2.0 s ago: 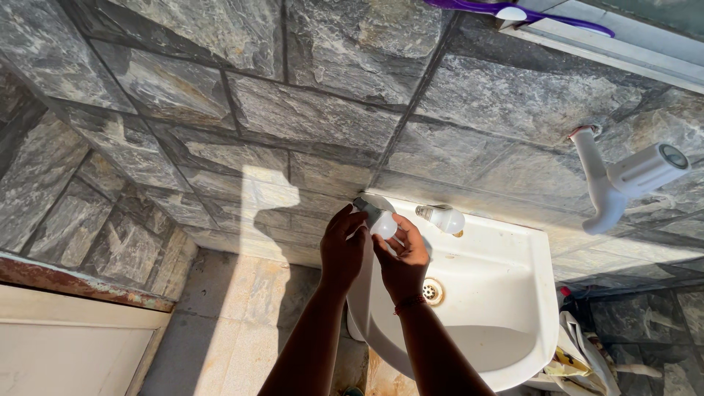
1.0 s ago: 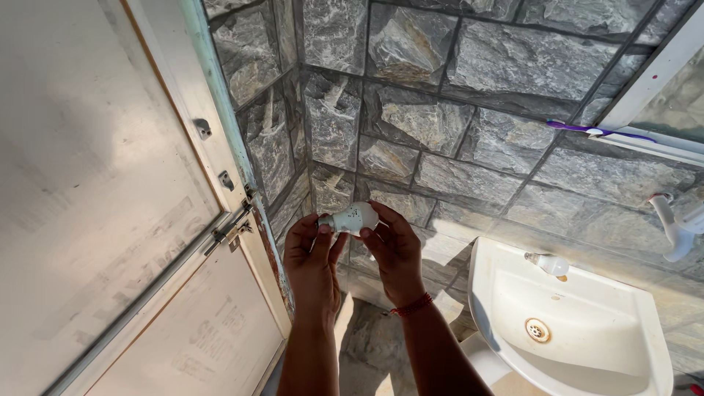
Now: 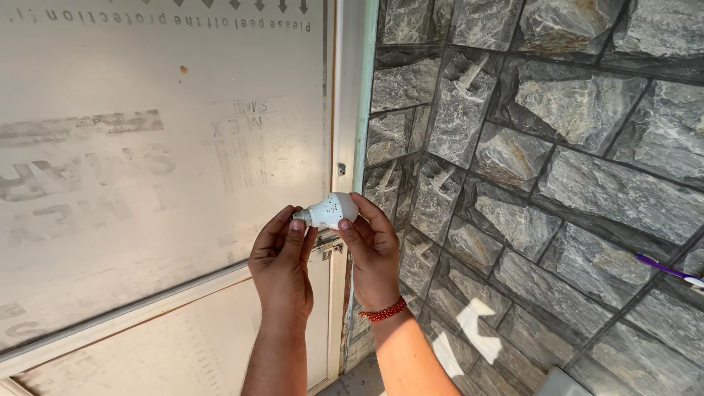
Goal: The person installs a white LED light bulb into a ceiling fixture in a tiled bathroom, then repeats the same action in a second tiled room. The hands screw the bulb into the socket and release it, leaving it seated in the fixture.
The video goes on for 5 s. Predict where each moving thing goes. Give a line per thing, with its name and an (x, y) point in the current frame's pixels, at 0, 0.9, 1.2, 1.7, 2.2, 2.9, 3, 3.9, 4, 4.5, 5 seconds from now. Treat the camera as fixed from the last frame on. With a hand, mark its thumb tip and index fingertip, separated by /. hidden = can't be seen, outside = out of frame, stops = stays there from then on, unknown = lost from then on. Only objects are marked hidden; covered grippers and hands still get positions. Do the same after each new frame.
white LED bulb with dark specks: (329, 211) outside outside hidden hidden hidden hidden hidden hidden hidden hidden
left hand: (296, 223)/(292, 209) outside unknown
right hand: (343, 224)/(352, 197) outside outside unknown

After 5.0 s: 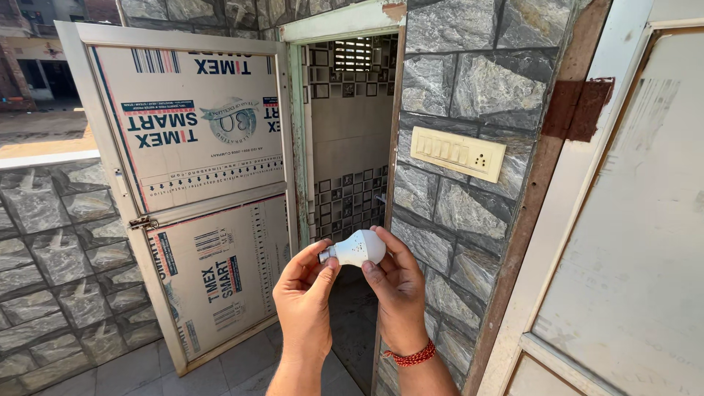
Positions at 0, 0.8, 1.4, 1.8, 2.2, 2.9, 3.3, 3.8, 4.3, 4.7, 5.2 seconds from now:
white LED bulb with dark specks: (356, 249) (385, 182) (410, 151) (442, 126) (467, 84) outside outside outside outside outside outside
left hand: (334, 262)/(324, 243) (367, 189)/(364, 179) (396, 156)/(398, 146) (431, 132)/(434, 120) (452, 94)/(454, 81) outside outside outside outside outside outside
right hand: (366, 266)/(377, 232) (388, 193)/(400, 171) (405, 159)/(416, 140) (435, 135)/(447, 113) (461, 93)/(472, 67) outside outside outside outside outside outside

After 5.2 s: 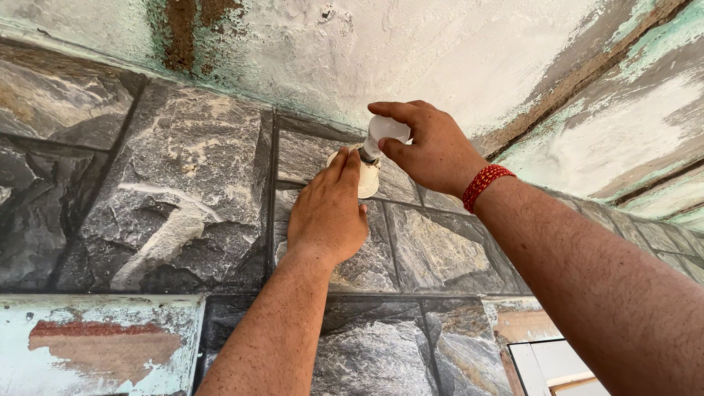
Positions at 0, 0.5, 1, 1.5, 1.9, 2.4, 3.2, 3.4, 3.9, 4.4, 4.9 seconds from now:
left hand: (359, 206)/(351, 153) (357, 207)/(351, 151) (354, 209)/(349, 151) (352, 207)/(350, 149) (352, 211)/(348, 151) (355, 213)/(349, 153) (356, 212)/(352, 154) (361, 217)/(355, 152) (373, 215)/(356, 158) (388, 223)/(370, 164) (405, 214)/(370, 155)
right hand: (385, 145)/(372, 106) (372, 137)/(359, 102) (372, 140)/(357, 107) (375, 138)/(362, 108) (372, 139)/(357, 108) (369, 140)/(362, 111) (365, 138)/(377, 109) (366, 141)/(377, 113) (367, 139)/(379, 106) (377, 140)/(384, 84) (395, 213)/(396, 147)

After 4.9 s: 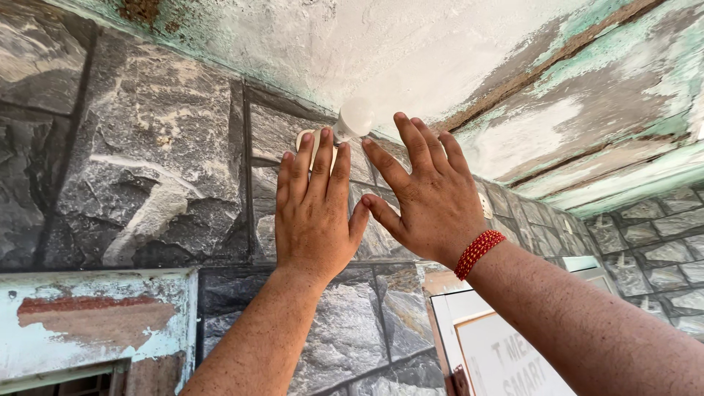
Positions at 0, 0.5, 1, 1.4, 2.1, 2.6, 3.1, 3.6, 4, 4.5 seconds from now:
left hand: (368, 196)/(343, 143) (461, 226)/(428, 170) (612, 354)/(560, 303) outside/(624, 376) outside outside outside outside outside outside
right hand: (364, 197)/(368, 139) (475, 228)/(478, 171) (630, 357)/(620, 297) outside/(695, 374) outside outside outside outside outside outside

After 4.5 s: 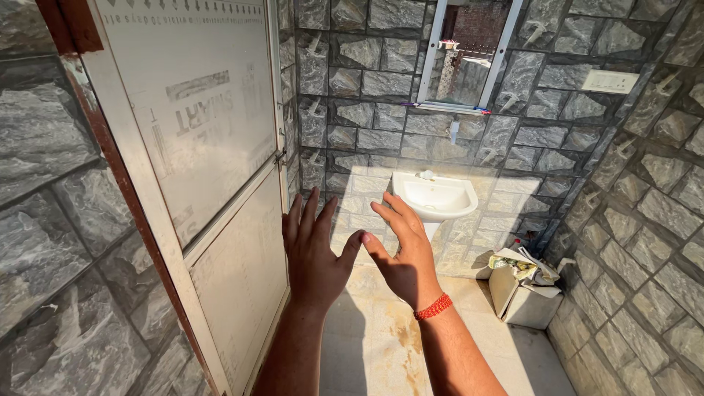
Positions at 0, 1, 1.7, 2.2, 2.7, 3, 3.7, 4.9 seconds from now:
left hand: (360, 234)/(333, 201) (384, 167)/(371, 147) (392, 157)/(382, 142) (385, 149)/(376, 138) (396, 153)/(386, 145) (406, 166)/(397, 158) (422, 189)/(417, 180) (415, 187)/(412, 180)
right hand: (363, 238)/(374, 206) (388, 166)/(391, 152) (398, 154)/(400, 141) (389, 149)/(389, 138) (399, 155)/(397, 146) (409, 166)/(408, 157) (426, 184)/(428, 175) (422, 184)/(424, 174)

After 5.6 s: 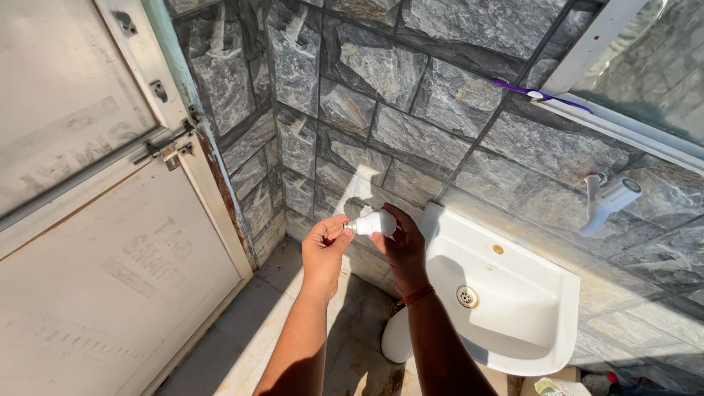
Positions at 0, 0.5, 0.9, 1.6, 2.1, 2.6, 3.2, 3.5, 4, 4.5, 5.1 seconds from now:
white LED bulb: (373, 224) (204, 232) (40, 255) outside outside hidden hidden hidden hidden hidden hidden
left hand: (348, 232)/(345, 219) (179, 243)/(182, 229) (15, 270)/(16, 254) outside outside unknown
right hand: (373, 236)/(384, 206) (227, 235)/(229, 199) (83, 247)/(79, 209) outside outside unknown

